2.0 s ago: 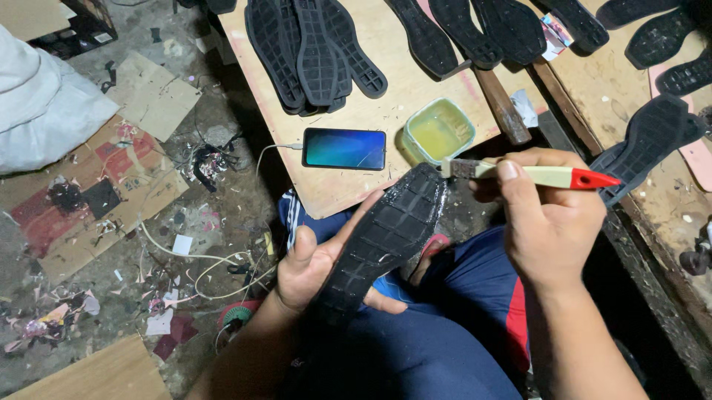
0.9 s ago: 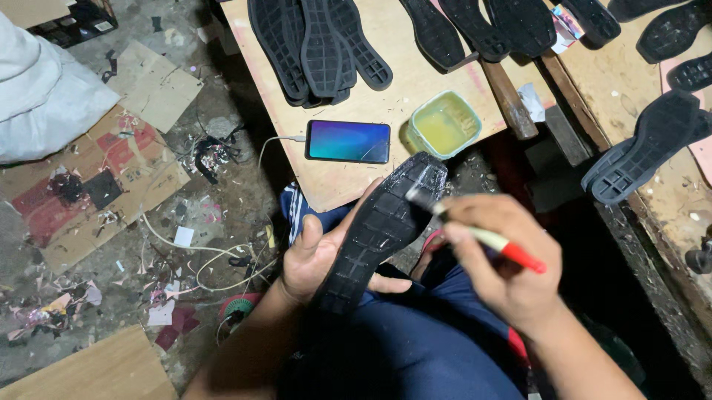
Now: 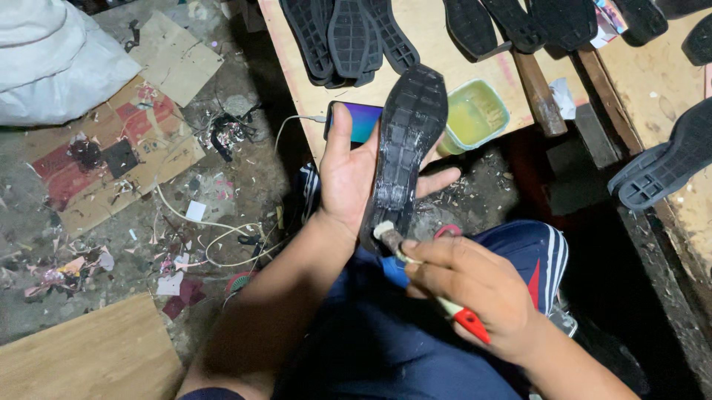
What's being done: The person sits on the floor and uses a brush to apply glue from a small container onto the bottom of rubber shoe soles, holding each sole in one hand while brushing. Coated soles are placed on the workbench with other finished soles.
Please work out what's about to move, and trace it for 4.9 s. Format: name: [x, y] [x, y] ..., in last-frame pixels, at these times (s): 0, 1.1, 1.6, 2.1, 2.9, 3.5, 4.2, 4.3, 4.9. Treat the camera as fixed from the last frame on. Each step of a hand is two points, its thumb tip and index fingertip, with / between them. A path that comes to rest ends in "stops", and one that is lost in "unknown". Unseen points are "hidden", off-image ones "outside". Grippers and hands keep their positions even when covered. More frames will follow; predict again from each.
red-tipped glue brush: [432, 284] [531, 188] [484, 143] [417, 261] [454, 281] [483, 241] [485, 237] [528, 208] [477, 282]
black rubber shoe sole: [403, 159] [420, 187] [387, 188] [395, 166] [391, 137] [400, 164] [411, 186] [408, 191] [405, 190]
left hand: [333, 107]/[416, 93] [354, 128]/[437, 129] [329, 142]/[401, 122] [327, 117]/[398, 92] [314, 94]/[389, 80] [322, 118]/[406, 96] [334, 145]/[425, 139] [332, 148]/[424, 144] [332, 149]/[417, 144]
right hand: [425, 289]/[421, 264] [507, 190]/[519, 171] [469, 152]/[475, 135] [399, 276]/[401, 252] [440, 287]/[439, 274] [464, 246]/[471, 231] [464, 239]/[471, 220] [501, 210]/[511, 193] [458, 276]/[465, 262]

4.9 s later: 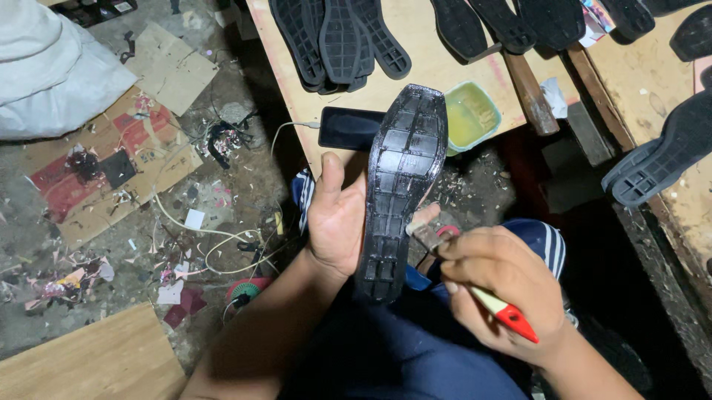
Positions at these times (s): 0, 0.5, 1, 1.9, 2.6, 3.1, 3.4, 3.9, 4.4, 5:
red-tipped glue brush: [472, 283] [529, 210] [564, 182] [549, 176] [544, 192] [539, 231] [531, 232] [527, 230] stops
black rubber shoe sole: [398, 193] [402, 204] [392, 228] [391, 242] [371, 213] [390, 83] [414, 19] [406, 19] [408, 15] [406, 11]
left hand: [325, 155]/[409, 147] [336, 178]/[412, 154] [333, 196]/[413, 163] [345, 225]/[413, 187] [332, 164]/[380, 146] [352, 26]/[387, 32] outside outside outside [395, 10]/outside
right hand: [453, 278]/[459, 264] [502, 209]/[514, 194] [541, 184]/[553, 173] [521, 173]/[534, 164] [554, 183]/[544, 176] [558, 222]/[541, 222] [552, 226]/[535, 224] [547, 224]/[531, 222] stops

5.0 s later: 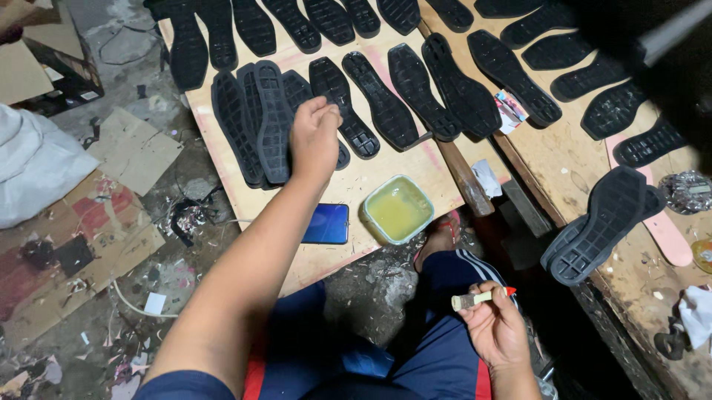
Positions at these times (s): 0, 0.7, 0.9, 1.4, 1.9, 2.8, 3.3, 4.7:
red-tipped glue brush: [483, 297] [482, 293] [482, 292] [480, 291] [479, 289] [472, 311] [428, 371] [637, 272]
stack of black rubber soles: [254, 120] [260, 123] [261, 124] [242, 123] [265, 113] [236, 126] [459, 313] [651, 239]
black rubber shoe sole: hidden hidden hidden hidden hidden hidden [440, 333] [405, 303]
left hand: [331, 107]/[324, 97] [250, 118]/[250, 132] [259, 115]/[255, 124] [236, 102]/[236, 98] [277, 98]/[268, 90] [217, 138]/[226, 114] [416, 363]/[419, 282] [314, 318]/[340, 290]
right hand: [501, 290]/[486, 289] [500, 286]/[485, 285] [499, 284]/[484, 284] [497, 284]/[483, 282] [495, 284]/[481, 282] [490, 290]/[472, 289] outside/[393, 324] [595, 253]/[597, 251]

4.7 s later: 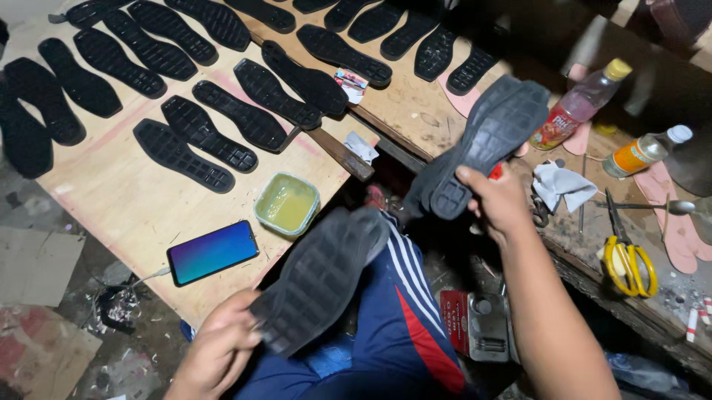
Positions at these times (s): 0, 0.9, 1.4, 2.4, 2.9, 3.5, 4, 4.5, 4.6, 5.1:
red-tipped glue brush: [495, 172] [495, 191] [394, 269] [410, 244] [313, 191] [316, 194] [354, 214] [323, 284] [322, 310] [326, 281]
black rubber shoe sole: [182, 156] [182, 156] [182, 156] [114, 186] outside [195, 386] [230, 360] [247, 349] [244, 351] [255, 351]
stack of black rubber soles: [484, 142] [467, 140] stops
black rubber shoe sole: [319, 280] [239, 399] [239, 399] [239, 399] [239, 399] [239, 399] hidden hidden hidden hidden
left hand: [253, 334]/[272, 298] outside/[228, 399] [239, 208]/[207, 190] [105, 249]/[79, 238] [124, 389]/[178, 348] [176, 395]/[207, 321] [222, 392]/[239, 284] [250, 388]/[255, 274] [245, 389]/[253, 276] [253, 394]/[263, 284]
right hand: [462, 171]/[465, 169] [471, 176]/[486, 172] [381, 268]/[390, 254] [388, 235]/[388, 227] [310, 201]/[308, 188] [311, 198]/[311, 186] [351, 210]/[344, 203] [310, 294]/[310, 275] [308, 314]/[305, 297] [309, 283]/[313, 265]

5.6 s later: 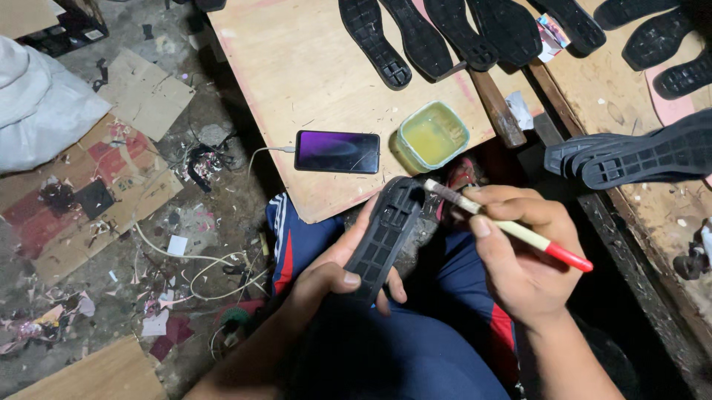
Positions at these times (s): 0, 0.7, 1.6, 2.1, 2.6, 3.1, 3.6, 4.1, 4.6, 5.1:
red-tipped glue brush: [507, 226] [488, 185] [489, 141] [493, 194] [478, 221] [458, 273] [480, 142] [464, 131] [483, 207] [461, 234]
black rubber shoe sole: [373, 258] [364, 259] [339, 234] [367, 237] [371, 233] [366, 222] [348, 227] [331, 216] [365, 194] [372, 195]
left hand: [358, 289]/[381, 192] [345, 275]/[378, 210] [298, 251]/[359, 179] [331, 277]/[382, 188] [329, 266]/[382, 190] [327, 237]/[387, 165] [318, 244]/[356, 165] [296, 226]/[337, 153] [332, 215]/[373, 139] [341, 210]/[383, 136]
right hand: [480, 222]/[497, 207] [467, 186]/[474, 178] [481, 144]/[479, 139] [489, 193]/[491, 181] [464, 231]/[468, 217] [443, 277]/[442, 262] [473, 148]/[476, 137] [454, 141]/[458, 131] [477, 210]/[482, 195] [438, 243]/[442, 227]

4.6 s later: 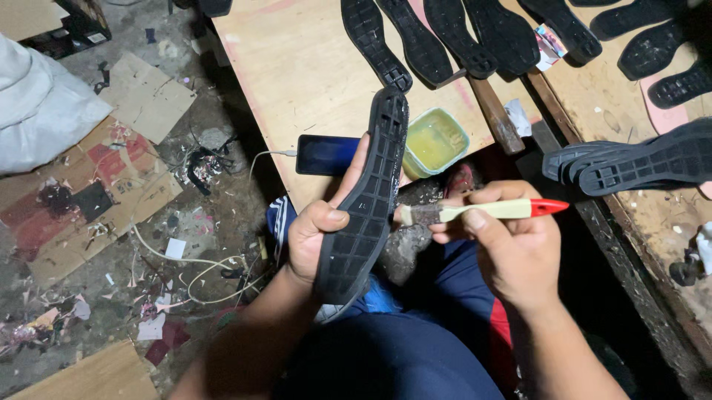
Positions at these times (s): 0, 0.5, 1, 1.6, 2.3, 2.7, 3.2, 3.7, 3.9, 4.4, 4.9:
red-tipped glue brush: [483, 211] [462, 238] [464, 259] [474, 254] [441, 283] [438, 298] [455, 140] [476, 151] [485, 177] [466, 242] [457, 264]
black rubber shoe sole: [367, 198] [374, 198] [378, 172] [394, 175] [382, 153] [379, 146] [340, 179] [339, 179] [356, 175] [408, 168] [413, 173]
left hand: [335, 217]/[375, 144] [343, 213]/[384, 141] [337, 189]/[386, 127] [353, 200]/[403, 134] [338, 176]/[386, 106] [340, 169]/[380, 98] [284, 182]/[342, 129] [279, 168]/[341, 130] [306, 160]/[355, 127] [359, 150]/[404, 119] [359, 142]/[420, 123]
right hand: [477, 215]/[482, 199] [439, 246]/[443, 231] [450, 271]/[450, 256] [449, 251]/[457, 240] [428, 293]/[429, 280] [422, 299]/[421, 285] [444, 147]/[448, 137] [468, 153]/[462, 147] [482, 162]/[470, 172] [438, 240]/[443, 224] [430, 263]/[431, 246]

